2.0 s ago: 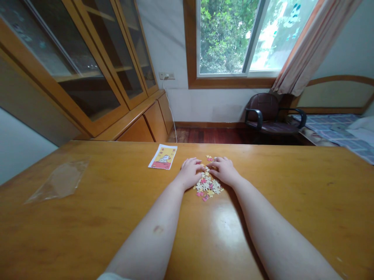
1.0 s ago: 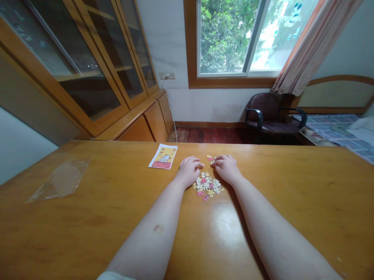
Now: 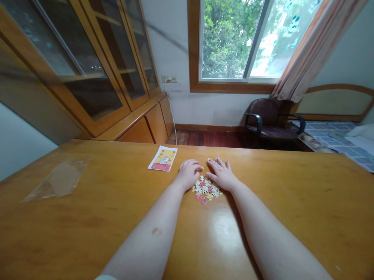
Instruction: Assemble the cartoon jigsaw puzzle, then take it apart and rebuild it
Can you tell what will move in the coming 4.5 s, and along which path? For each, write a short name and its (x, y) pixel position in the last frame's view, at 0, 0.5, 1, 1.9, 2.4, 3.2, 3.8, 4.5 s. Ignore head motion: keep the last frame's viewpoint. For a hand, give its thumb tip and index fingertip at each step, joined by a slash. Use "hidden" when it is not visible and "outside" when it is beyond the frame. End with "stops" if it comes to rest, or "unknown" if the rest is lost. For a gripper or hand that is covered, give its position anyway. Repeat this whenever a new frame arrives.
right hand: (207, 173)/(207, 161) (207, 172)/(208, 159) (207, 169)/(209, 158) (208, 168)/(207, 172) (203, 178)/(202, 175) (209, 177)/(202, 179) (214, 167)/(209, 168) (199, 183)/(196, 182)

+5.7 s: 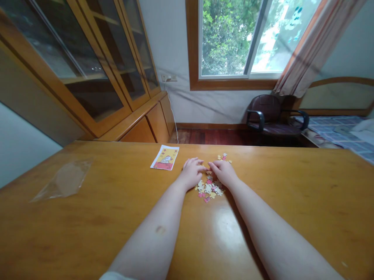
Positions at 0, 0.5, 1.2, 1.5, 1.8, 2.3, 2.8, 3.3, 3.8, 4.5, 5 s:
yellow jigsaw piece: hidden hidden (209, 174) (207, 170) (208, 166) (211, 164) (214, 160) (215, 161) (215, 161) hidden hidden
left hand: (199, 173)/(208, 171) (204, 177)/(211, 172) (207, 175)/(206, 174) (203, 171)/(203, 171) (202, 171)/(203, 171) (203, 170)/(205, 169) (199, 169)/(200, 166) (195, 170)/(195, 157) (199, 168)/(192, 157) (203, 170)/(206, 164) (210, 183)/(210, 180)
right hand: (209, 163)/(212, 174) (214, 158)/(214, 168) (216, 157)/(214, 166) (208, 166)/(209, 169) (211, 165)/(210, 166) (216, 166)/(213, 166) (218, 163)/(214, 164) (222, 159)/(219, 158) (213, 165)/(220, 155) (217, 160)/(217, 163) (215, 161)/(214, 165)

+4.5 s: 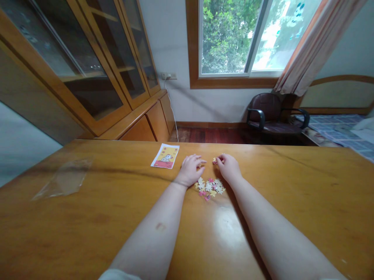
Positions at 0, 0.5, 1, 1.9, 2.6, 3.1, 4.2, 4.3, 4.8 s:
pink jigsaw piece: (211, 180) (210, 178) (207, 165) (220, 159) hidden hidden hidden hidden hidden
small jigsaw piece: hidden hidden (207, 175) (207, 175) (209, 169) (211, 168) (214, 165) hidden hidden
left hand: (203, 168)/(206, 163) (210, 181)/(210, 179) (205, 168)/(207, 164) (208, 179)/(210, 174) (205, 171)/(207, 171) (199, 169)/(205, 170) (198, 166)/(203, 165) stops
right hand: (217, 159)/(217, 162) (215, 159)/(214, 164) (210, 163)/(210, 168) (222, 159)/(222, 163) (214, 160)/(213, 163) (213, 160)/(214, 169) (214, 163)/(214, 166) (213, 172)/(214, 173) (223, 186)/(219, 181)

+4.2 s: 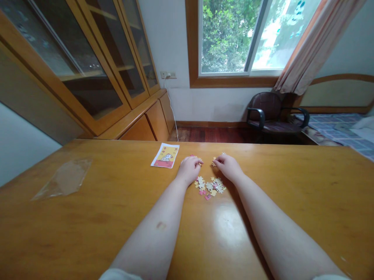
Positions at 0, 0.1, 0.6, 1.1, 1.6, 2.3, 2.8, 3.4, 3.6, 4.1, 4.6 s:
small jigsaw piece: hidden (217, 181) (219, 181) (222, 180) (214, 164) hidden hidden hidden hidden hidden hidden
small jigsaw piece: hidden hidden hidden hidden hidden hidden hidden (215, 181) (215, 181) (209, 168) hidden
right hand: (214, 162)/(214, 166) (213, 171)/(214, 172) (223, 186)/(219, 180) (225, 187)/(223, 181) (213, 169)/(215, 169) (221, 187)/(218, 182) (221, 159)/(220, 160) (218, 177)/(216, 175) (219, 185)/(215, 182) (212, 167)/(210, 167) (211, 169)/(213, 155)

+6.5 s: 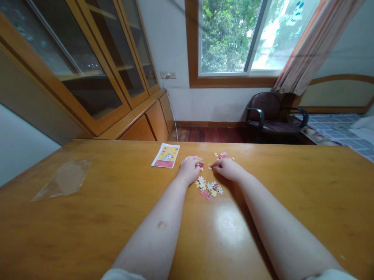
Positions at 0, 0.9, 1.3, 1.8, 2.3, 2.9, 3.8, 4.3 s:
left hand: (197, 166)/(204, 165) (199, 167)/(204, 165) (209, 173)/(210, 171) (204, 167)/(204, 168) (203, 169)/(206, 169) (203, 168)/(206, 167) (207, 172)/(207, 171) (201, 166)/(201, 166)
right hand: (216, 168)/(212, 169) (215, 185)/(216, 183) (214, 174)/(214, 175) (213, 171)/(215, 173) (212, 165)/(216, 169) (212, 165)/(215, 167) (217, 161)/(220, 164) (213, 179)/(213, 175)

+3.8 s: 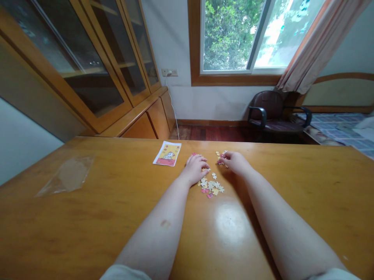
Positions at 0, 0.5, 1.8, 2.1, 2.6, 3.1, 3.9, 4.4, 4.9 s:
left hand: (209, 171)/(209, 169) (203, 164)/(203, 164) (200, 165)/(207, 166) (199, 166)/(206, 168) (198, 164)/(205, 166) (199, 165)/(206, 167) (197, 163)/(205, 165) stops
right hand: (219, 160)/(222, 163) (215, 178)/(215, 174) (212, 173)/(206, 171) (206, 178)/(200, 178) (210, 168)/(210, 170) (214, 175)/(207, 176) (203, 177)/(205, 179) (208, 174)/(208, 178) (209, 180)/(207, 179)

